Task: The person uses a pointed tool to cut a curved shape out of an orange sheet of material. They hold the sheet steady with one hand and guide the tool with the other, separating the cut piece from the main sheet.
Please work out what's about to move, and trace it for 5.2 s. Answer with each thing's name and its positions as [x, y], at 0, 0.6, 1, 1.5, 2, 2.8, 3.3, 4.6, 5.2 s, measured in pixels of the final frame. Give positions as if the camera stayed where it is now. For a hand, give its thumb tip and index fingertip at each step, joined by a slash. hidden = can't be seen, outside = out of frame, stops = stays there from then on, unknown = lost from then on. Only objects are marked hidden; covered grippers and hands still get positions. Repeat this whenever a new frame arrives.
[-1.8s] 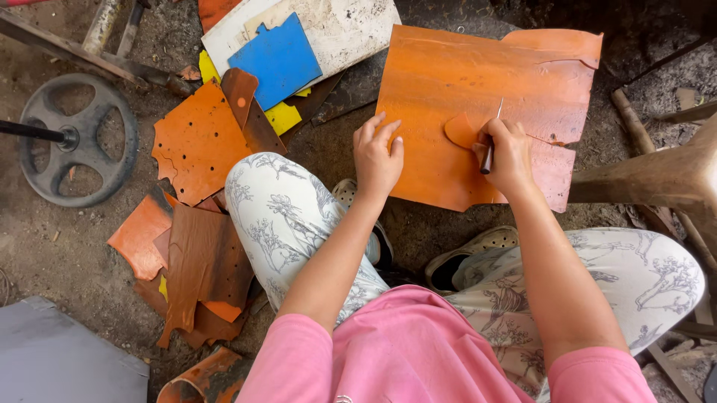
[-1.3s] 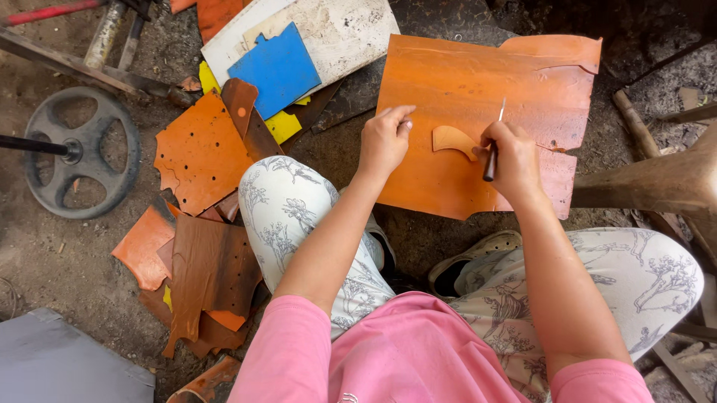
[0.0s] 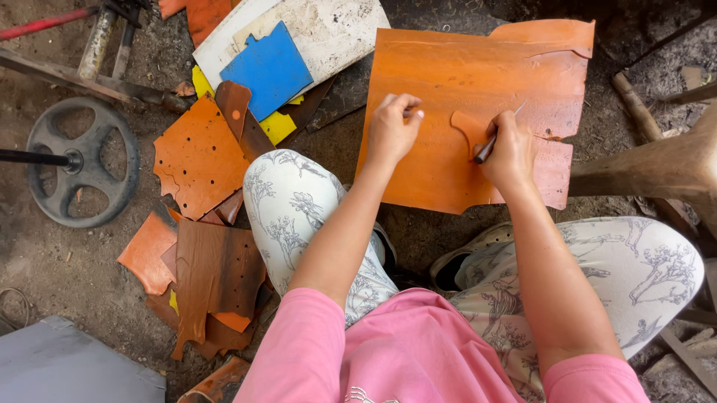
small curved orange template: [469, 128] [459, 128] [447, 136] [450, 139] [449, 136] [449, 136] [446, 132] [458, 111] [473, 124]
awl with dark wooden handle: [494, 139] [488, 129] [491, 133] [487, 143] [504, 135] [513, 133] [462, 134] [504, 141] [508, 137]
left hand: [419, 110]/[417, 102] [392, 98]/[394, 90] [410, 119]/[409, 109] [411, 132]/[429, 127] [411, 124]/[421, 107] [361, 137]/[350, 120] [366, 138]/[357, 120] [450, 121]/[450, 103] [460, 136]/[463, 123]
right hand: [479, 143]/[495, 129] [474, 133]/[485, 123] [469, 139]/[483, 125] [473, 148]/[479, 138] [490, 134]/[496, 126] [498, 131]/[504, 125] [446, 138]/[457, 127] [476, 137]/[498, 130] [481, 132]/[502, 125]

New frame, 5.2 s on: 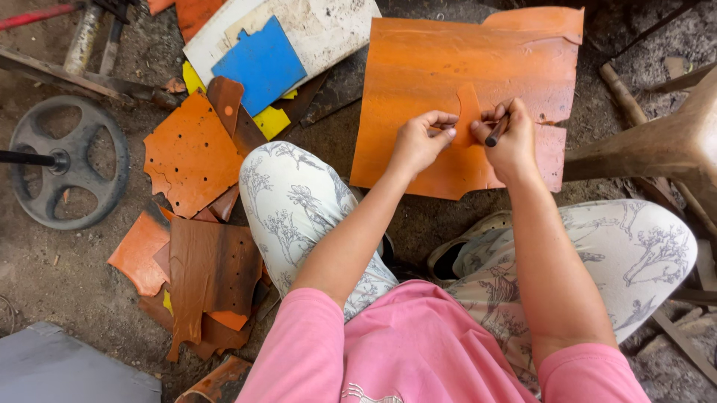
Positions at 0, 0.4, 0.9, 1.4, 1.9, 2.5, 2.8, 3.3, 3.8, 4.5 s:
small curved orange template: [468, 113] [461, 126] [455, 130] stops
awl with dark wooden handle: [502, 125] [490, 126] [492, 136] [498, 136] [496, 135] [520, 126] [522, 132] [513, 131] [539, 127] [550, 126]
left hand: [456, 125]/[458, 112] [407, 94]/[411, 91] [429, 126]/[427, 115] [422, 117]/[428, 111] [422, 123]/[425, 116] [406, 111]/[405, 92] [354, 117]/[348, 108] [370, 158]/[365, 142] [368, 163]/[363, 147] [343, 136]/[342, 123]
right hand: [475, 121]/[495, 113] [480, 118]/[487, 117] [478, 133]/[486, 127] [481, 138]/[492, 135] [480, 131]/[492, 132] [500, 114]/[512, 120] [506, 119]/[519, 127] [495, 121]/[507, 126] [521, 117]/[532, 124] [530, 116]/[544, 120]

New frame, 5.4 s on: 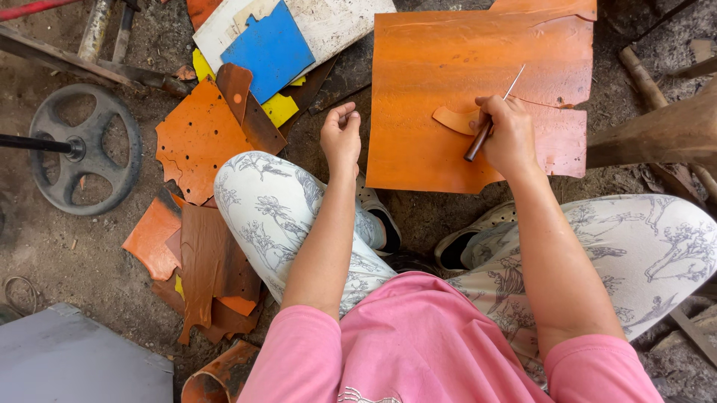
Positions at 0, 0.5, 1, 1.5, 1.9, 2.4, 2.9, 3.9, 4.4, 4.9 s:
large orange plastic sheet: [479, 96] [479, 96] [479, 96] [479, 96] [479, 96] [481, 93] [479, 101] [476, 108] [476, 112] [479, 115]
awl with dark wooden handle: [490, 121] [479, 123] [477, 123] [479, 121] [583, 117] [593, 159] [596, 171] [595, 178] [590, 165] [517, 154]
left hand: [356, 113]/[354, 105] [357, 110]/[356, 103] [357, 110]/[356, 103] [351, 109]/[350, 101] [369, 127]/[361, 113] [381, 158]/[375, 136] [379, 167]/[376, 147] [373, 169]/[370, 150] [363, 156]/[359, 139] [360, 146]/[355, 132]
right hand: [477, 120]/[487, 114] [464, 127]/[470, 114] [477, 128]/[472, 121] [474, 123]/[476, 116] [572, 86]/[587, 97] [571, 155]/[589, 153] [571, 165]/[590, 172] [563, 178]/[587, 178] [560, 162]/[583, 167] [503, 151]/[512, 135]

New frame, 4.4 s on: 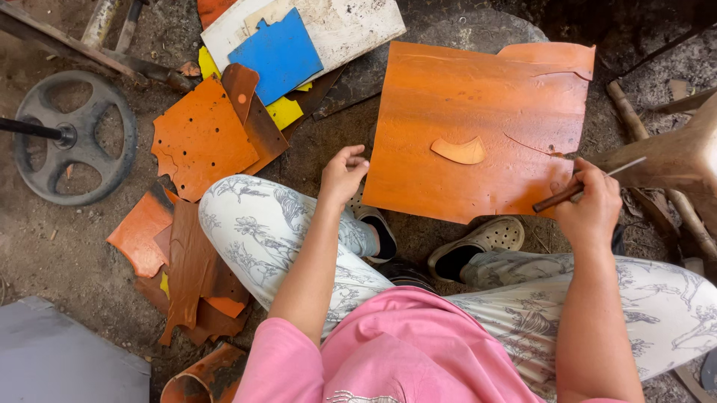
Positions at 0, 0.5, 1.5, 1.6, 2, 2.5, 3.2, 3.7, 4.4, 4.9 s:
awl with dark wooden handle: [579, 188] [514, 174] [484, 167] [483, 167] [552, 157] [560, 147] [528, 146] [492, 148] [508, 134] [509, 135]
left hand: [366, 165]/[362, 149] [364, 155]/[360, 142] [420, 159]/[435, 156] [419, 159]/[435, 155] [388, 134]/[394, 120] [396, 143]/[407, 124] [464, 188]/[470, 163] [460, 185]/[467, 168] [459, 181]/[467, 166] [458, 178]/[468, 165]
right hand: [552, 184]/[573, 189] [500, 169]/[510, 155] [476, 171]/[477, 161] [476, 171]/[474, 158] [537, 131]/[538, 134] [544, 131]/[547, 140] [513, 130]/[520, 136] [477, 137]/[486, 147] [489, 128]/[506, 137] [491, 127]/[509, 137]

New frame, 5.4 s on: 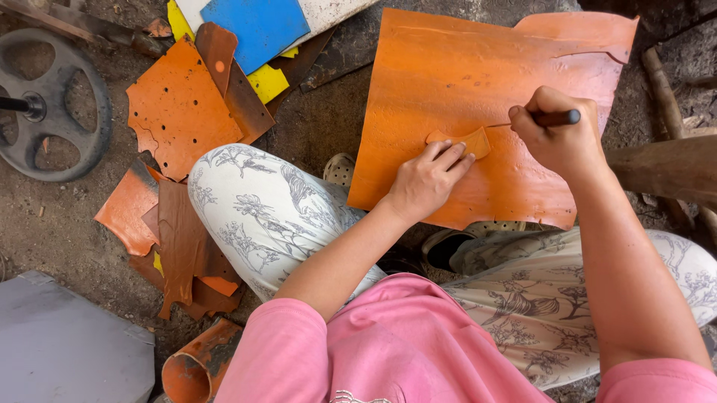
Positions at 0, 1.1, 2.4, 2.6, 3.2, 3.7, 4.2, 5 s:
awl with dark wooden handle: [533, 121] [529, 142] [460, 180] [461, 180] [542, 171] [541, 181] [506, 190] [552, 181]
left hand: [455, 170]/[469, 156] [453, 169]/[467, 156] [468, 141]/[481, 144] [470, 144]/[481, 146] [459, 143]/[473, 150] [475, 153]/[478, 145] [473, 152]/[477, 149] [480, 172]/[477, 159]
right hand: [516, 106]/[532, 120] [512, 124]/[524, 141] [446, 160]/[454, 170] [447, 158]/[456, 170] [526, 152]/[532, 168] [529, 157]/[532, 172] [499, 170]/[504, 182] [551, 152]/[548, 169]

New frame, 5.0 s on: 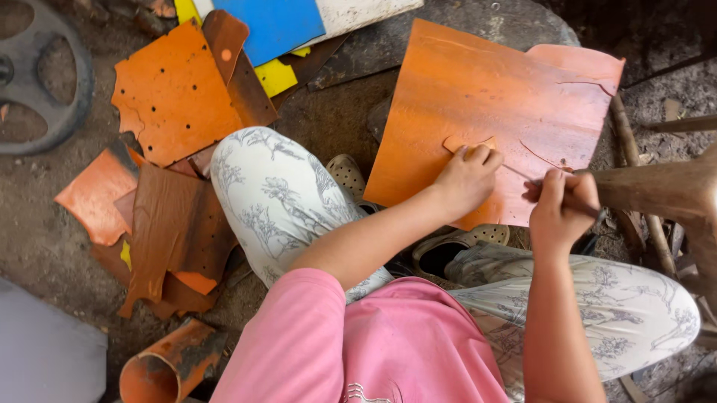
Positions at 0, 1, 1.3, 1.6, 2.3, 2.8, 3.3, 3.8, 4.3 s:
small curved orange template: [468, 148] [468, 148] [468, 148] [468, 148] [468, 148] [489, 119] [514, 85] [499, 71] [499, 110]
awl with dark wooden handle: [556, 195] [487, 121] [495, 116] [508, 124] [521, 140] [610, 120] [598, 115] [561, 116] [562, 113]
left hand: [482, 184]/[480, 172] [488, 179]/[490, 161] [483, 182]/[483, 170] [481, 181]/[487, 163] [479, 182]/[488, 162] [484, 172]/[490, 141] [496, 86]/[486, 83] [467, 97]/[463, 97] [473, 112]/[472, 104]
right hand: [557, 169]/[552, 184] [470, 107]/[481, 128] [478, 103]/[489, 123] [491, 109]/[500, 129] [505, 124]/[516, 142] [596, 104]/[587, 109] [582, 95]/[577, 97] [536, 103]/[549, 99] [537, 100]/[550, 104]

